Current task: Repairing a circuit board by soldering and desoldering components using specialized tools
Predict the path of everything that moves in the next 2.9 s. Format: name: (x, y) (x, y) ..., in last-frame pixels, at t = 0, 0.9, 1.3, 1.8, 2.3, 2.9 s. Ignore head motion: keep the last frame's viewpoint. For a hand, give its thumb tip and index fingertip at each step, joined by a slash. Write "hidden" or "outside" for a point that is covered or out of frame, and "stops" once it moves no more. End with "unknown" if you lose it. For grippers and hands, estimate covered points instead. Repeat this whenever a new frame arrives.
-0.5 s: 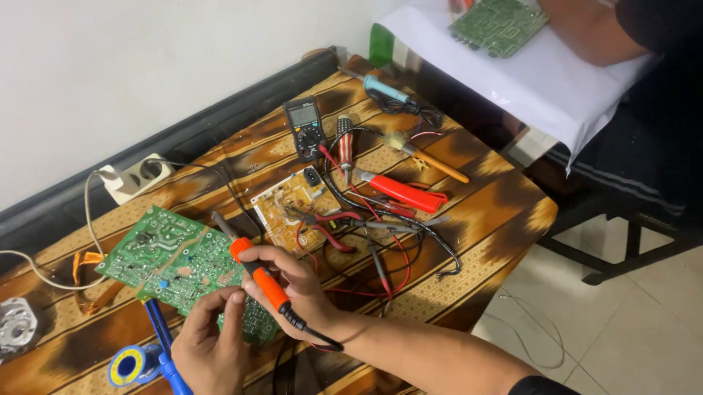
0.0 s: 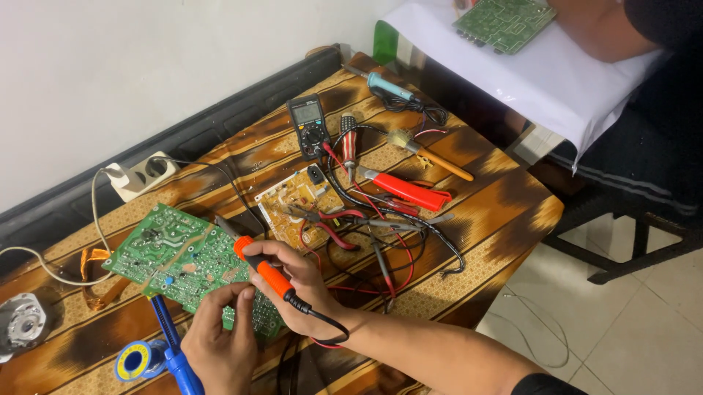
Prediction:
orange soldering iron: (261, 267) (323, 234) (335, 229) (332, 229) (328, 231) (327, 231)
left hand: (247, 289)/(247, 288) (223, 297)/(215, 292) (237, 287)/(233, 282) (241, 283)/(236, 278) stops
right hand: (253, 276)/(247, 251) (321, 233)/(309, 227) (341, 229)/(325, 219) (338, 227)/(322, 220) (334, 230)/(318, 221) (333, 232)/(316, 222)

